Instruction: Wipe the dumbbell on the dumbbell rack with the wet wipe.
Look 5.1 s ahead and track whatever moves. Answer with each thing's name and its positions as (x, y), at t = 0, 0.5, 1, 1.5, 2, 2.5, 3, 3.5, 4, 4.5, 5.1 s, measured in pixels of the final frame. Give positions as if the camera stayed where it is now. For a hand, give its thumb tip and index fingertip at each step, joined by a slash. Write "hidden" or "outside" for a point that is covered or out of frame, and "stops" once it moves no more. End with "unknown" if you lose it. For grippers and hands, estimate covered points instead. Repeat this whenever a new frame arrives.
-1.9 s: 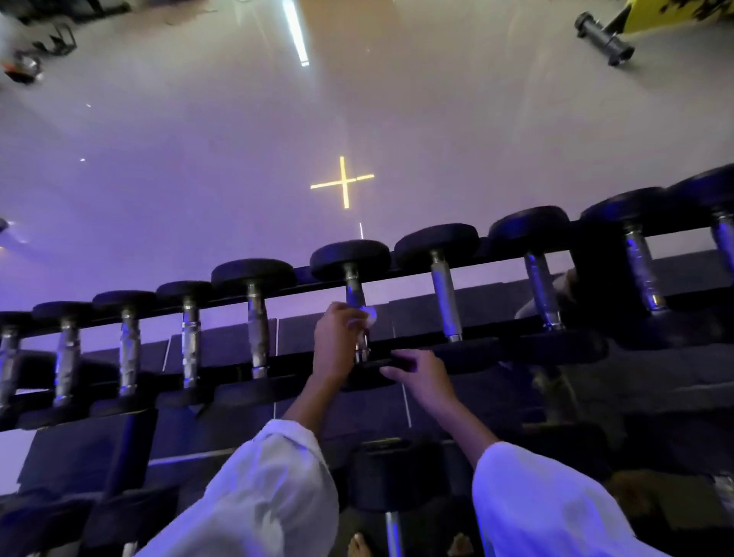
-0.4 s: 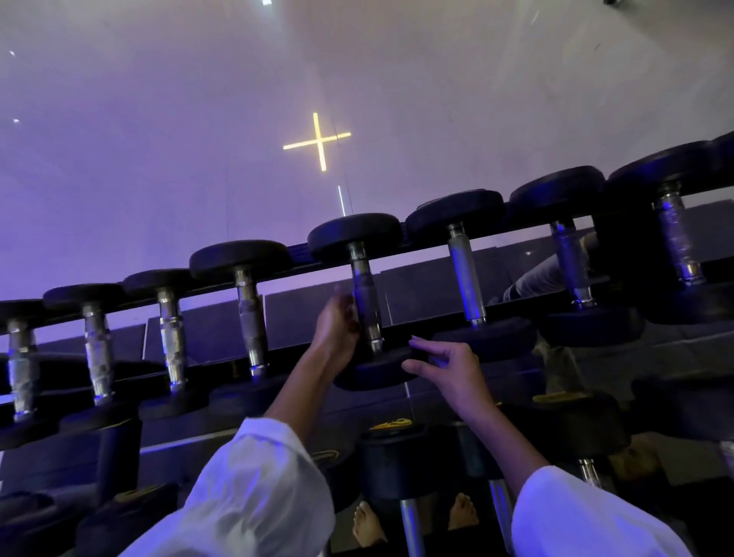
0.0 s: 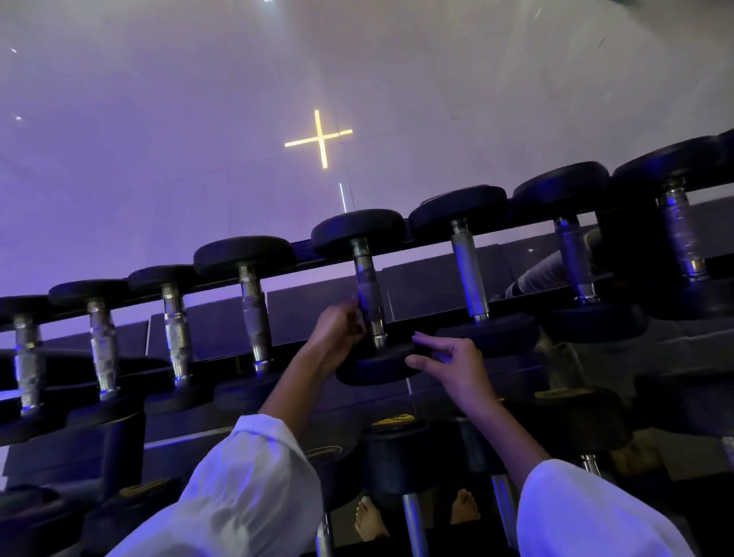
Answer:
white wet wipe: (357, 315) (372, 267) (357, 277) (366, 325) (340, 266) (336, 292) (362, 305) (346, 337) (363, 342) (346, 337) (329, 266)
black dumbbell with contoured handle: (369, 294) (369, 296) (350, 302) stops
left hand: (361, 304)/(370, 308) (356, 279)/(373, 265) (338, 288)/(357, 275) (365, 334)/(363, 332) (337, 271)/(344, 265) (335, 285)/(351, 284) (331, 280)/(364, 294) (349, 346)/(345, 335) (342, 352)/(360, 346) (342, 340)/(342, 333) (334, 270)/(333, 266)
right hand: (405, 359)/(412, 334) (401, 362)/(410, 336) (353, 368)/(383, 358) (355, 368)/(391, 352) (352, 366)/(390, 357) (354, 370)/(389, 355) (355, 370)/(402, 344) (356, 367)/(398, 348) (358, 371)/(384, 363) (355, 369)/(386, 363) (363, 370)/(410, 342)

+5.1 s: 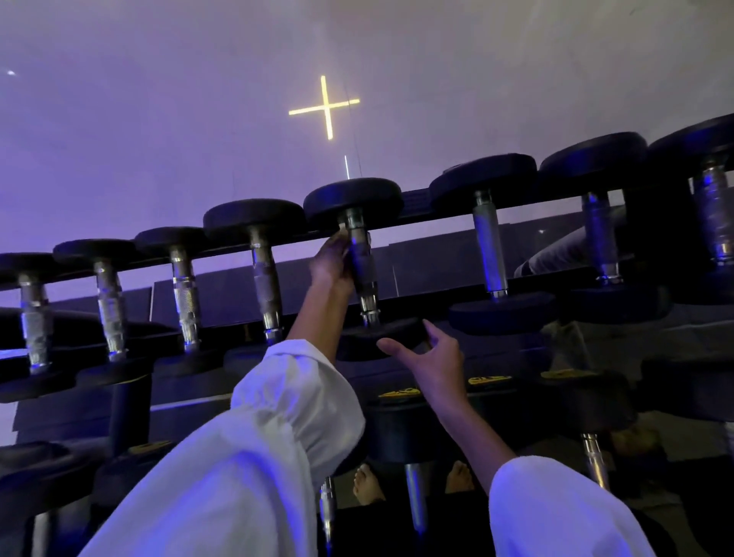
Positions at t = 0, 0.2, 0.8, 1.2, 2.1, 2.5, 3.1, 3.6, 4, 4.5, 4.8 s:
white wet wipe: (343, 234) (353, 225) (342, 230) (343, 230) (371, 310) (481, 292) (509, 254) (506, 242) (489, 262) (479, 235) (487, 253)
left hand: (348, 240)/(348, 234) (350, 238)/(355, 233) (346, 242)/(343, 230) (341, 239)/(345, 233) (372, 300)/(369, 299) (474, 282)/(479, 278) (507, 259)/(512, 256) (506, 247)/(507, 240) (490, 270)/(493, 265) (471, 254)/(487, 236) (479, 235)/(507, 248)
right hand: (377, 341)/(424, 316) (378, 340)/(425, 315) (376, 340)/(425, 316) (379, 340)/(424, 316) (443, 375)/(435, 375) (553, 325)/(559, 294) (531, 317)/(541, 285) (537, 317)/(542, 286) (539, 316)/(545, 284) stops

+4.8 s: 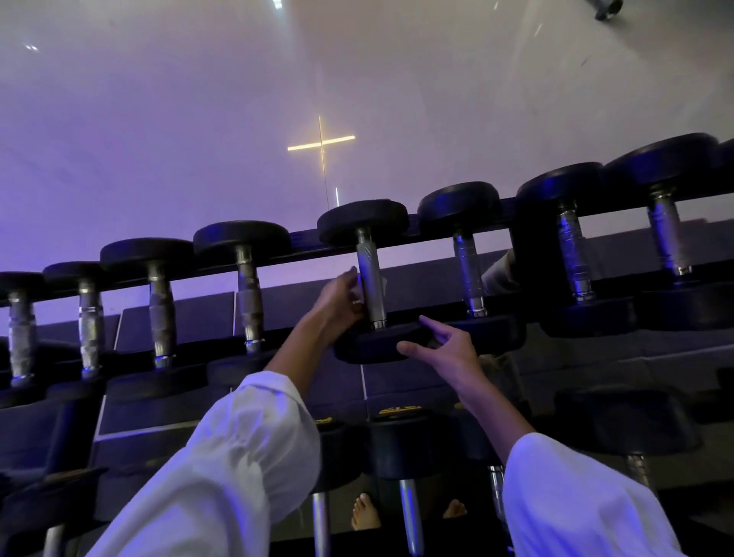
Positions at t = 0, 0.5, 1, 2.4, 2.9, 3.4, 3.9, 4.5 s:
white wet wipe: (362, 287) (349, 254) (358, 247) (362, 264) (352, 262) (340, 298) (371, 316) (382, 317)
black dumbbell with straight handle: (370, 280) (371, 280) (366, 280) (348, 283) (347, 283) (352, 282) stops
left hand: (358, 271)/(378, 283) (351, 255)/(357, 252) (363, 259)/(364, 253) (359, 276)/(356, 282) (345, 269)/(353, 265) (341, 300)/(342, 291) (365, 314)/(372, 308) (377, 313)/(392, 310)
right hand: (397, 347)/(419, 314) (396, 347)/(418, 316) (381, 350)/(415, 320) (338, 350)/(406, 320) (337, 352)/(405, 322) (346, 348)/(401, 327) (351, 349)/(398, 328) (358, 351)/(390, 333)

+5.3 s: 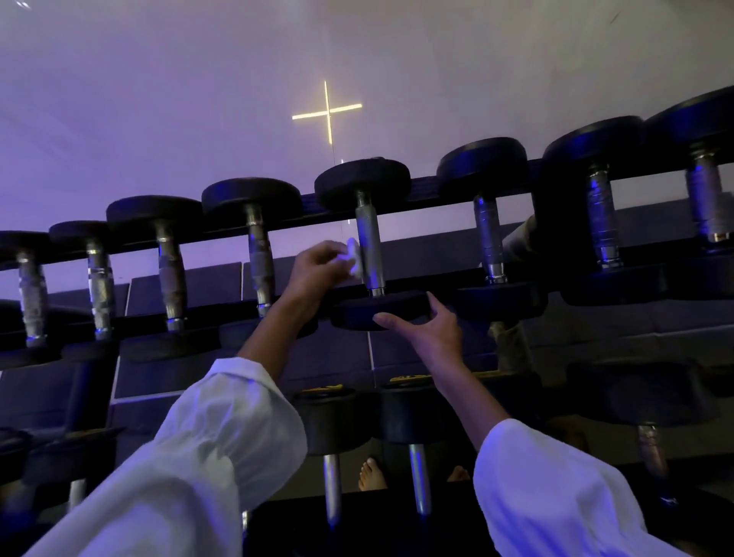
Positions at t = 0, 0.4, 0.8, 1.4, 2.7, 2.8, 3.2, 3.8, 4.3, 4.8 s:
white wet wipe: (352, 257) (378, 203) (351, 203) (384, 200) (349, 267) (352, 272) (405, 275) (492, 248) (503, 228) (496, 205)
left hand: (351, 265)/(352, 258) (386, 215)/(384, 205) (357, 216)/(351, 211) (375, 225)/(385, 207) (346, 267)/(348, 258) (349, 269)/(349, 261) (402, 274)/(406, 264) (500, 257)/(485, 250) (495, 237)/(501, 231) (492, 215)/(495, 204)
right hand: (375, 315)/(423, 290) (372, 315)/(421, 291) (377, 314)/(426, 288) (378, 312)/(429, 287) (399, 310)/(416, 305) (405, 309)/(412, 312) (475, 320)/(465, 321) (571, 289)/(566, 293) (536, 318)/(535, 277) (502, 296)/(529, 263)

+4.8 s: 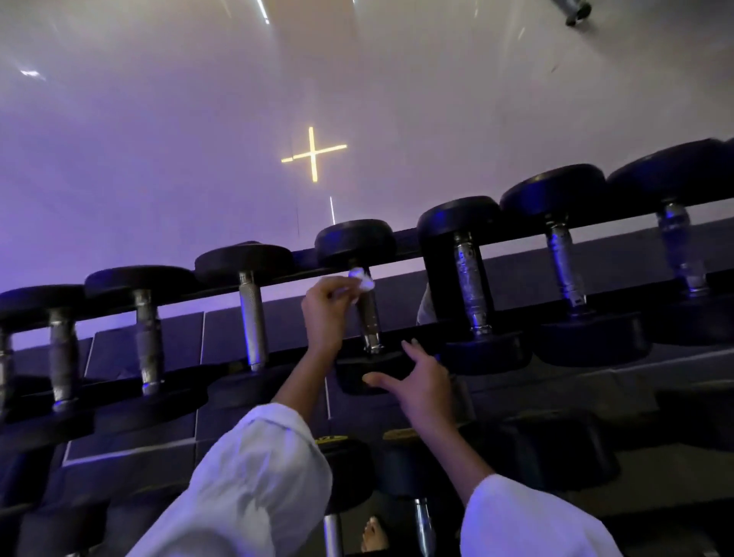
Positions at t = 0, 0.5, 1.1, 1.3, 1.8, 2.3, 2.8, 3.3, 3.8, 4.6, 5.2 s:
white wet wipe: (361, 281) (377, 264) (389, 307) (369, 275) (348, 276) (356, 330) (328, 308) (321, 280) (322, 304) (326, 323) (330, 338)
small black dumbbell: (366, 308) (386, 304) (382, 303) (369, 307) (342, 312) stops
left hand: (360, 290)/(359, 281) (377, 274)/(376, 266) (384, 316)/(388, 310) (365, 281)/(368, 277) (329, 294)/(346, 283) (354, 342)/(355, 339) (337, 313)/(332, 307) (317, 266)/(343, 273) (326, 296)/(336, 310) (355, 347)/(361, 337) (333, 343)/(333, 332)
right hand: (363, 372)/(403, 333) (414, 369)/(429, 340) (396, 374)/(418, 345) (363, 376)/(414, 330) (348, 388)/(384, 347) stops

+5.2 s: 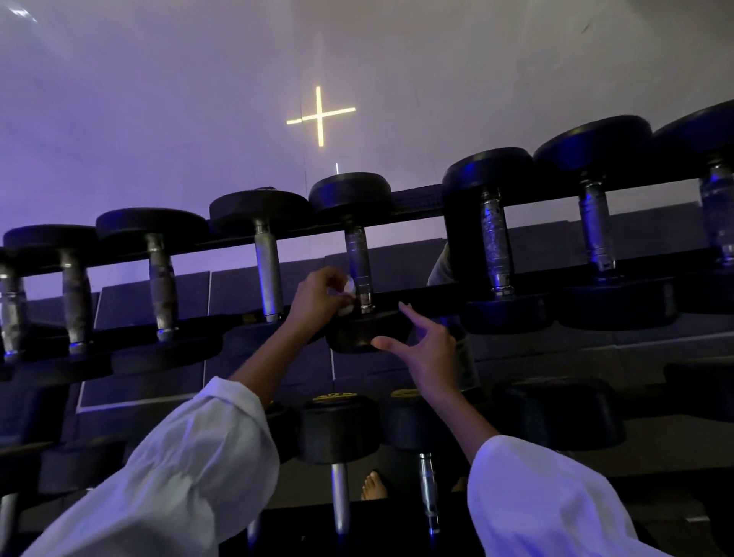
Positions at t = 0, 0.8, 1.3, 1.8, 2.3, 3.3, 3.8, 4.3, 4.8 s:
white wet wipe: (347, 293) (376, 302) (348, 281) (339, 229) (356, 225) (342, 224) (362, 271) (444, 320) (512, 320)
left hand: (350, 298)/(351, 287) (366, 302)/(378, 298) (350, 275)/(335, 259) (349, 234)/(346, 225) (353, 227)/(353, 224) (348, 227)/(343, 223) (351, 260)/(357, 250) (433, 309)/(445, 298) (511, 311)/(504, 300)
right hand: (370, 342)/(398, 302) (369, 342)/(398, 303) (371, 344)/(399, 306) (372, 342)/(398, 304) (373, 341)/(399, 304) (374, 341)/(399, 303) (402, 342)/(406, 332) (492, 358)/(482, 365) (593, 322)/(575, 320)

